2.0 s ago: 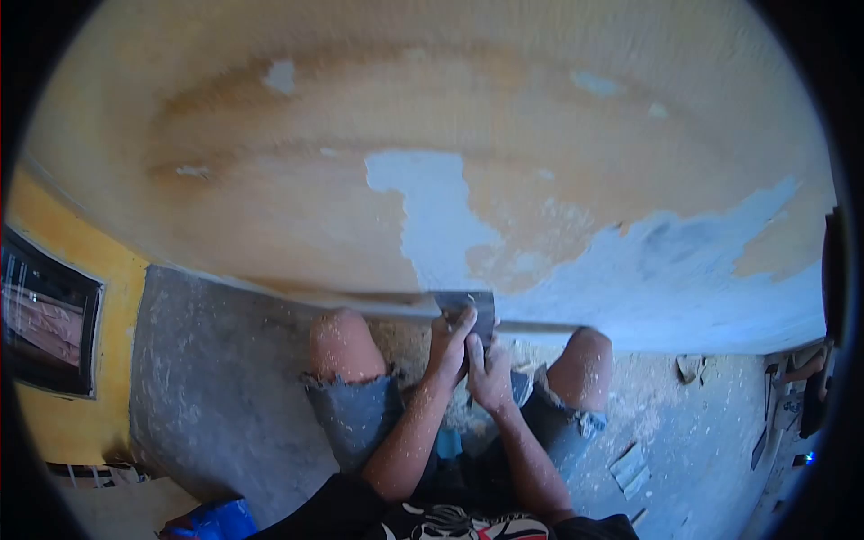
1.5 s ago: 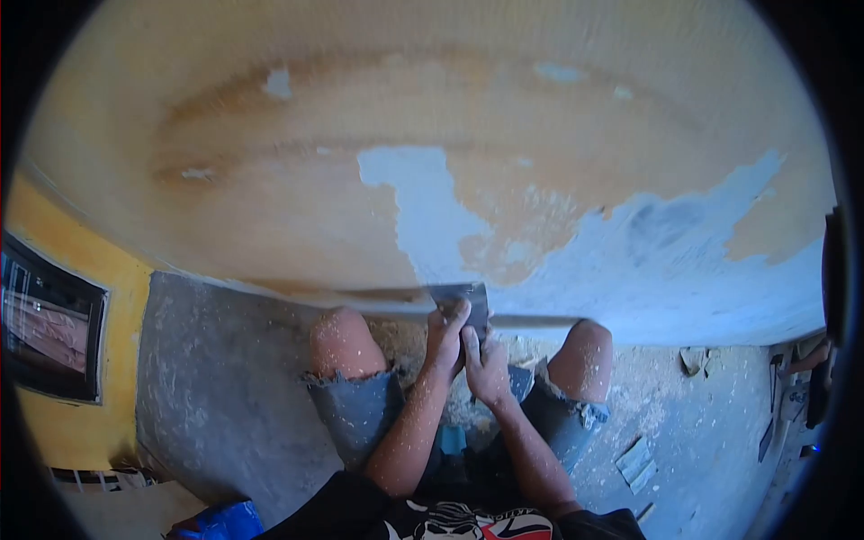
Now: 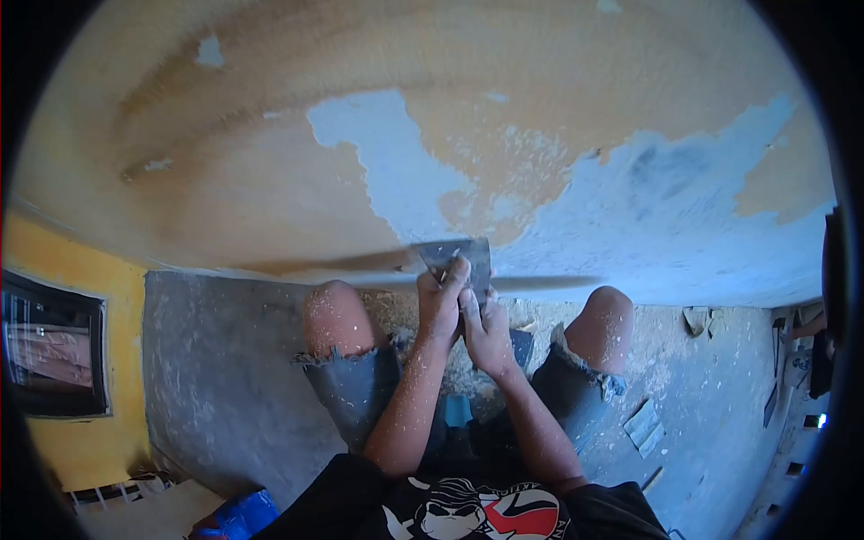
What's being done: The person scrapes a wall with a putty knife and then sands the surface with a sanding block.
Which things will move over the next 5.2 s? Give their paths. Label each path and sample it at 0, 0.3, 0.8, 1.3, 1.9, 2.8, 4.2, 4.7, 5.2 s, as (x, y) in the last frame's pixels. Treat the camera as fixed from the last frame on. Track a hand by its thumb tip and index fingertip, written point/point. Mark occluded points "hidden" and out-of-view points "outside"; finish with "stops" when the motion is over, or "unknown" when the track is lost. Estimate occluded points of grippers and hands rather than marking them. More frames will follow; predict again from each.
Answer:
metal putty knife: (467, 279) (468, 279) (476, 285) (461, 282) (478, 284) (404, 374) (408, 215) (414, 244) (415, 233)
left hand: (463, 263)/(471, 267) (465, 267)/(472, 268) (467, 262)/(478, 264) (448, 266)/(461, 265) (472, 268)/(481, 271) (400, 505)/(394, 416) outside/(260, 458) (186, 435)/(268, 378) (229, 534)/(258, 451)
right hand: (463, 297)/(458, 300) (467, 297)/(459, 307) (471, 300)/(474, 294) (461, 296)/(469, 311) (476, 301)/(474, 320) (389, 410)/(414, 370) (283, 208)/(329, 277) (310, 223)/(337, 245) (298, 238)/(323, 261)

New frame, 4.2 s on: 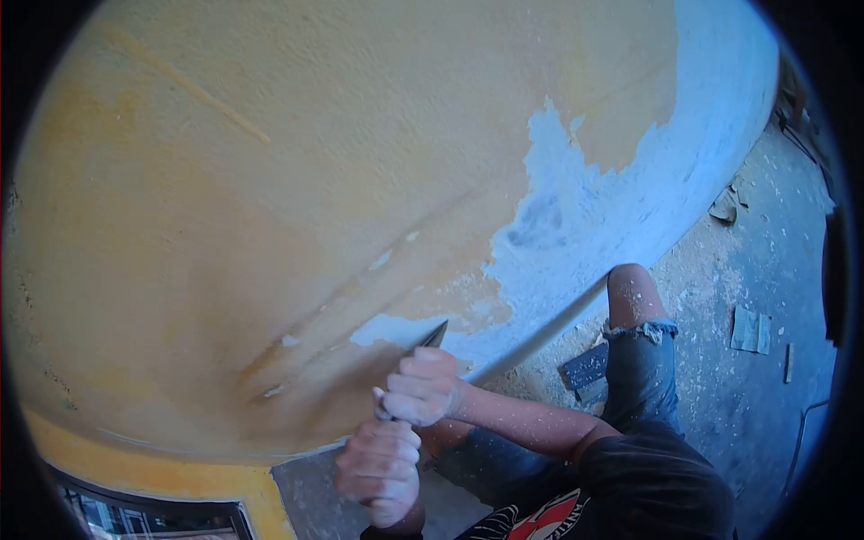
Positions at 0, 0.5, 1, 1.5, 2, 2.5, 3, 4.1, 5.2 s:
metal putty knife: (416, 362) (430, 368) (427, 364) (428, 366) (425, 367) (436, 367) (421, 375) (440, 374) (434, 382)
left hand: (387, 509)/(404, 485) (368, 470)/(398, 454) (393, 510)/(404, 487) (384, 519)/(405, 484) (371, 483)/(394, 466) (390, 474)/(401, 467) (362, 493)/(389, 471) (424, 510)/(434, 486) (405, 526)/(428, 493)
right hand: (369, 383)/(404, 400) (384, 383)/(402, 385) (383, 391)/(399, 395) (375, 396)/(399, 404) (374, 367)/(405, 393) (382, 388)/(398, 390) (375, 395)/(389, 396) (399, 383)/(432, 402) (390, 415)/(412, 415)

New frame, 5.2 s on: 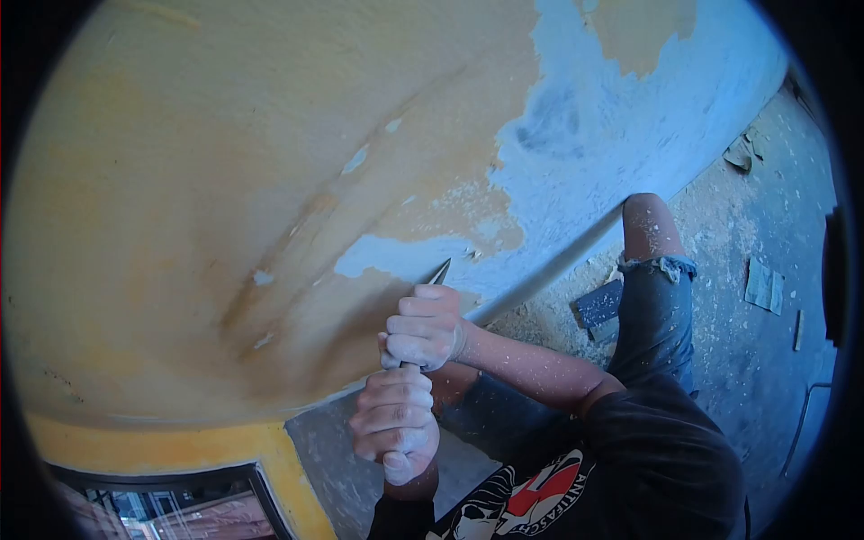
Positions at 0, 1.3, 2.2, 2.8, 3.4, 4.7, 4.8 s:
metal putty knife: (427, 308) (451, 289) (461, 289) (471, 290) (470, 282) (461, 290) (465, 288)
left hand: (390, 476)/(422, 436) (400, 394)/(430, 388) (479, 450)/(470, 426) (420, 403)/(443, 401) (414, 377)/(435, 380) (430, 431)/(452, 419) (427, 427)/(453, 415)
right hand: (382, 348)/(406, 348) (408, 314)/(430, 315) (418, 330)/(448, 335) (436, 328)/(456, 319) (433, 320)/(454, 313) (415, 337)/(447, 335) (421, 336)/(453, 329)

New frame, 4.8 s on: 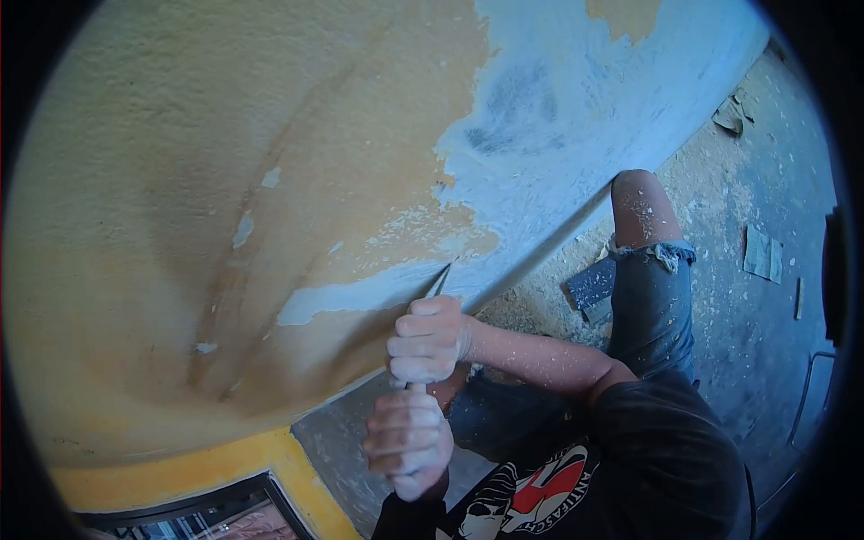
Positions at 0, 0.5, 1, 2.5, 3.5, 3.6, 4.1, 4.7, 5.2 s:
metal putty knife: (429, 316) (433, 314) (446, 307) (493, 276) (490, 278) (486, 275) (483, 279) (469, 283) (455, 286)
left hand: (397, 475)/(428, 451) (411, 474)/(431, 455) (434, 433)/(442, 427) (480, 278)/(495, 264) (472, 278)/(480, 270) (467, 277)/(477, 268) (465, 279)/(475, 267) (455, 291)/(465, 277) (438, 287)/(451, 276)
right hand: (389, 369)/(422, 360) (394, 366)/(425, 359) (406, 351)/(435, 345) (516, 288)/(522, 277) (503, 295)/(509, 276) (501, 293)/(507, 279) (497, 295)/(503, 275) (494, 300)/(498, 282) (474, 301)/(483, 291)

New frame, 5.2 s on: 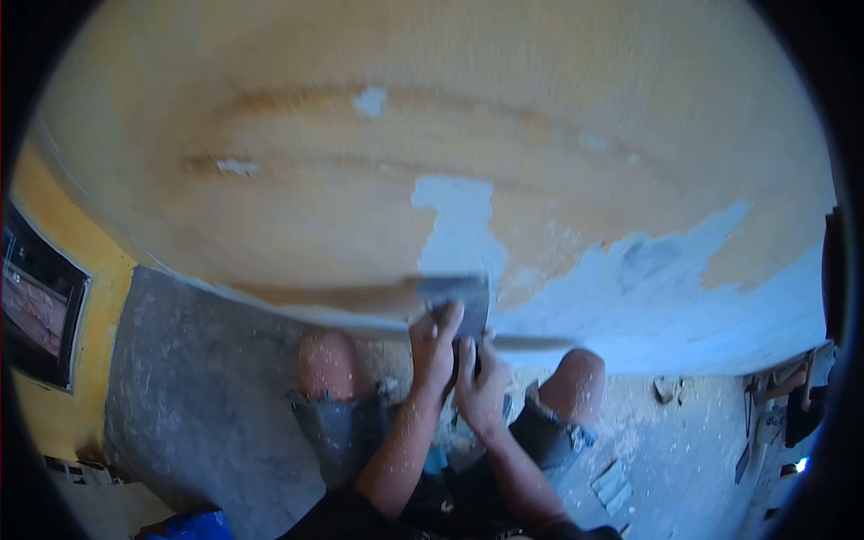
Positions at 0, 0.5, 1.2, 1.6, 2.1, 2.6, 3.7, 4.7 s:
metal putty knife: (464, 317) (479, 342) (478, 346) (484, 334) (483, 347) (488, 348) (489, 348) (504, 363)
left hand: (458, 306)/(469, 308) (473, 329)/(479, 329) (474, 334)/(480, 334) (477, 331)/(481, 333) (478, 337)/(485, 337) (482, 336)/(492, 337) (483, 336)/(491, 337) (488, 344)/(503, 344)
right hand: (469, 342)/(471, 340) (479, 362)/(478, 361) (478, 364)/(481, 361) (481, 361)/(481, 365) (484, 368)/(482, 376) (488, 368)/(491, 368) (486, 368)/(492, 365) (513, 394)/(509, 382)

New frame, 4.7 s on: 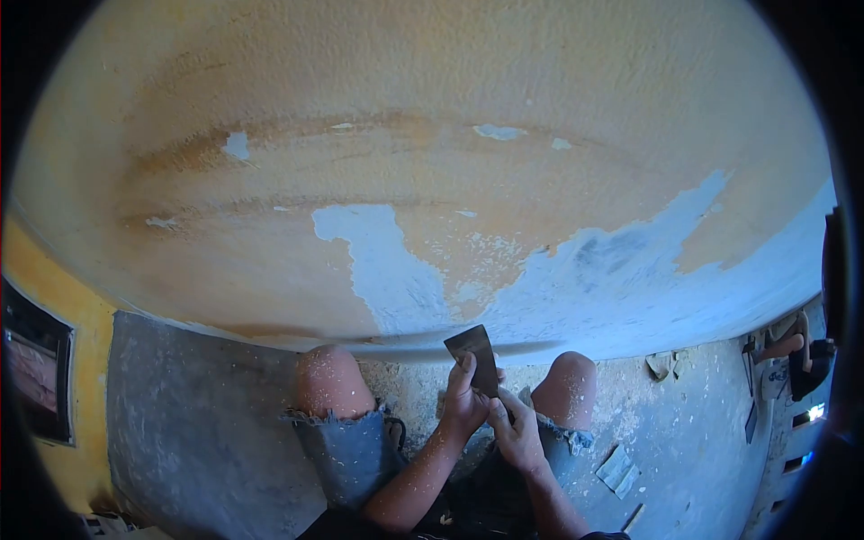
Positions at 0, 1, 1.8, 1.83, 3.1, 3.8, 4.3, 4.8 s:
metal putty knife: (481, 371) (453, 356) (448, 356) (448, 358) (448, 352) stops
left hand: (461, 354)/(478, 352) (431, 354)/(456, 351) (432, 355)/(455, 352) (433, 356)/(456, 353) (443, 342)/(447, 344) (441, 345)/(446, 345) (444, 342)/(447, 343) (447, 341)/(454, 342)
right hand: (493, 402)/(489, 389) (484, 386)/(480, 381) (481, 390)/(478, 382) (483, 392)/(478, 386) (453, 372)/(458, 362) (451, 381)/(447, 380) stops

